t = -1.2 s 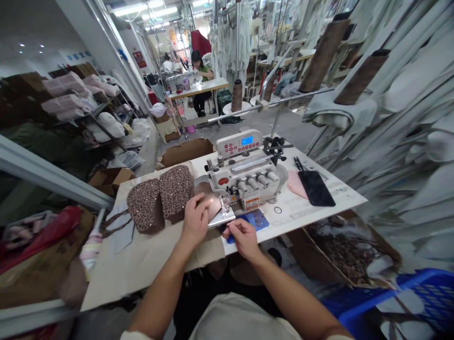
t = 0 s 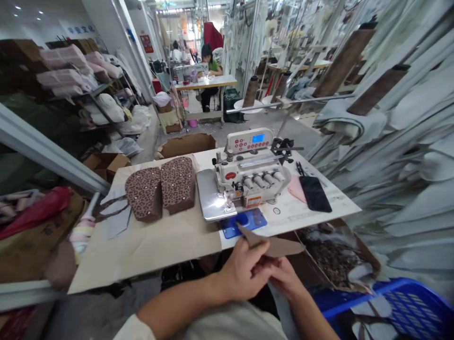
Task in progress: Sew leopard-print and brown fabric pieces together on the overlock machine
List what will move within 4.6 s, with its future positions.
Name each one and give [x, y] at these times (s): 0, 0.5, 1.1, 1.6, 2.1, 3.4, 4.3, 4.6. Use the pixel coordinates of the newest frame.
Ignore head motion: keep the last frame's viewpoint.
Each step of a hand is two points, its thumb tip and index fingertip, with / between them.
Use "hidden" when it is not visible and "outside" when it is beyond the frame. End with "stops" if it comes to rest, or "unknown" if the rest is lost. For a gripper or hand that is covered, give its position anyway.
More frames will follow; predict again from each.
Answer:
brown sewn fabric piece: [273, 246] [260, 259] [241, 264] [235, 274] stops
leopard-print fabric piece: hidden hidden hidden [141, 191] [162, 293] [173, 248] hidden hidden
brown fabric piece: hidden hidden hidden hidden hidden [175, 175] [166, 250] [167, 251]
left hand: [268, 274]/[270, 248] [234, 274]/[243, 270] [227, 293]/[233, 282] [141, 211]/[144, 213] [145, 298]/[153, 289] [173, 190]/[177, 191] [135, 257]/[141, 253] [137, 256]/[143, 252]
right hand: [266, 269]/[255, 254] [270, 265]/[272, 269] [248, 262]/[255, 273] [234, 269]/[241, 278] [187, 270]/[177, 266] [195, 251]/[189, 233] [193, 235]/[190, 225] [191, 232]/[195, 232]

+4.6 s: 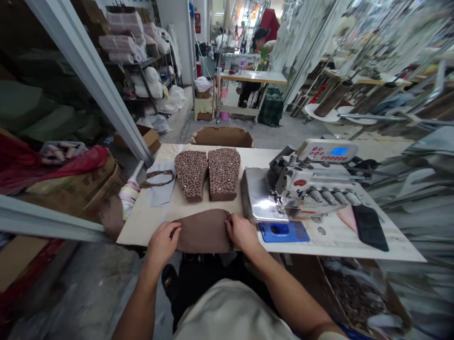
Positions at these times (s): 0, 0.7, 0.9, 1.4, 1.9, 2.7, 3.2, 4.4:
brown fabric piece: [204, 231] [205, 231] [206, 231] [205, 230] [203, 232] [264, 242] [279, 246] [268, 249]
left hand: [178, 227]/[181, 225] [177, 227]/[182, 225] [179, 227]/[182, 224] [176, 227]/[181, 225] [182, 223]/[177, 226] [233, 234]/[215, 229] [253, 219]/[248, 217] [270, 219]/[276, 212]
right hand: [228, 221]/[231, 223] [233, 222]/[236, 224] [232, 222]/[235, 223] [229, 219]/[232, 217] [221, 216]/[221, 215] [292, 235]/[290, 237] [302, 250]/[300, 255] [258, 273]/[258, 275]

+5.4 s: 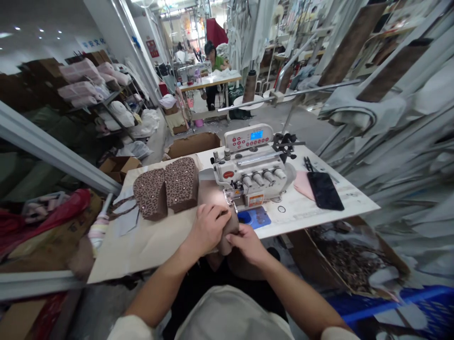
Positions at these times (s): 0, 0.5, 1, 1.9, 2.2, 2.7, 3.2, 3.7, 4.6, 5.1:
brown fabric piece: [223, 215] [215, 199] [214, 199] [213, 215] [214, 223] [258, 229] [261, 273] [252, 265] hidden hidden
leopard-print fabric piece: hidden hidden hidden hidden hidden hidden hidden hidden [144, 192] [159, 234]
left hand: [224, 220]/[231, 216] [222, 216]/[227, 214] [227, 215]/[232, 212] [203, 229]/[201, 206] [204, 238]/[206, 221] [268, 262]/[270, 231] [235, 290]/[248, 293] [232, 271]/[239, 263] [148, 206]/[153, 205] [132, 243]/[141, 235]
right hand: [224, 237]/[225, 237] [225, 222]/[224, 226] [229, 219]/[229, 221] [230, 220]/[230, 224] [239, 232]/[239, 237] [250, 269]/[249, 265] [278, 269]/[285, 277] [271, 268]/[279, 277] [210, 264]/[212, 270] [191, 234]/[176, 230]

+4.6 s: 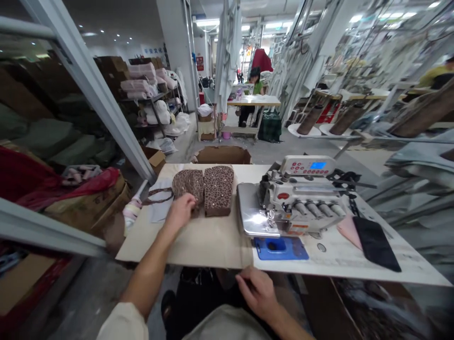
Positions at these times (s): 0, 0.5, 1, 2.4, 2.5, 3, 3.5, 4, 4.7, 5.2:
leopard-print fabric piece: [188, 187] [197, 232] [206, 246] hidden hidden hidden hidden hidden hidden hidden
brown fabric piece: hidden hidden hidden [197, 249] [197, 250] [198, 249] [198, 248] [195, 249] [259, 256] [259, 260]
left hand: [188, 201]/[192, 202] [171, 232]/[180, 227] [197, 214]/[202, 212] [172, 244]/[176, 243] [172, 244]/[176, 242] [171, 243]/[176, 241] [178, 239]/[174, 238] [172, 241]/[167, 235] [236, 233]/[215, 232] [258, 219]/[252, 214]
right hand: [242, 280]/[242, 287] [227, 242]/[214, 233] [219, 266]/[223, 267] [223, 242]/[222, 232] [223, 240]/[224, 237] [227, 237]/[229, 239] [218, 231]/[223, 230] [220, 239]/[222, 243] [288, 263]/[287, 266] [262, 288]/[256, 286]

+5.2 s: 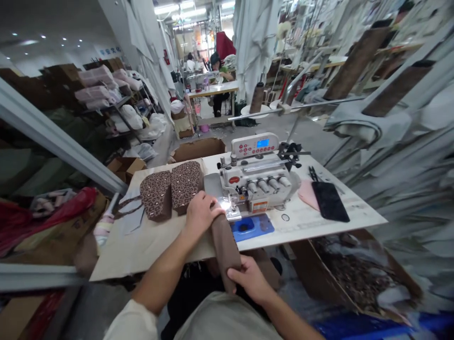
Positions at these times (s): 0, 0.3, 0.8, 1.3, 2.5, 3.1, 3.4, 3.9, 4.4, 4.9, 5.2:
brown fabric piece: [226, 246] [228, 254] [231, 234] [219, 202] [218, 200] [217, 222] [228, 233] [279, 252] [261, 269] [256, 274] [243, 266]
left hand: [222, 208]/[216, 204] [230, 230]/[236, 218] [227, 225]/[234, 215] [226, 220]/[231, 219] [216, 206]/[223, 202] [210, 236]/[207, 217] [238, 264]/[239, 233] [259, 281]/[265, 272] [238, 274]/[246, 275] [233, 275]/[240, 268] [233, 276]/[243, 259]
right hand: [227, 271]/[226, 271] [221, 279]/[222, 275] [231, 262]/[230, 268] [222, 226]/[224, 234] [233, 223]/[232, 225] [237, 228]/[238, 236] [230, 298]/[226, 294] [282, 270]/[278, 259] [281, 269]/[285, 270] [274, 275]/[277, 275] [242, 268]/[241, 255]

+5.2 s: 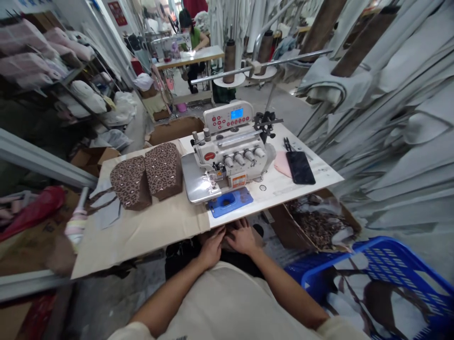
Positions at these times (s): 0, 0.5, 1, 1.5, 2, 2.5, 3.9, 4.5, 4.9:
leopard-print fabric piece: hidden hidden [124, 183] [138, 263] [159, 230] [163, 228] hidden hidden hidden
brown fabric piece: hidden hidden hidden hidden hidden [159, 164] [161, 231] [158, 234] [152, 238]
left hand: [219, 246]/[228, 230] [201, 263]/[211, 249] [127, 199]/[133, 200] [125, 264]/[132, 255] [122, 240]/[136, 231] [166, 185]/[167, 185] [132, 237]/[138, 233] [135, 232]/[131, 237] [123, 236]/[118, 238]
right hand: [228, 238]/[226, 228] [229, 242]/[231, 226] [215, 251]/[209, 247] [169, 241]/[157, 242] [174, 242]/[178, 240] [179, 235]/[176, 236] [187, 215]/[184, 207] [172, 212]/[175, 211] [172, 221]/[178, 224]

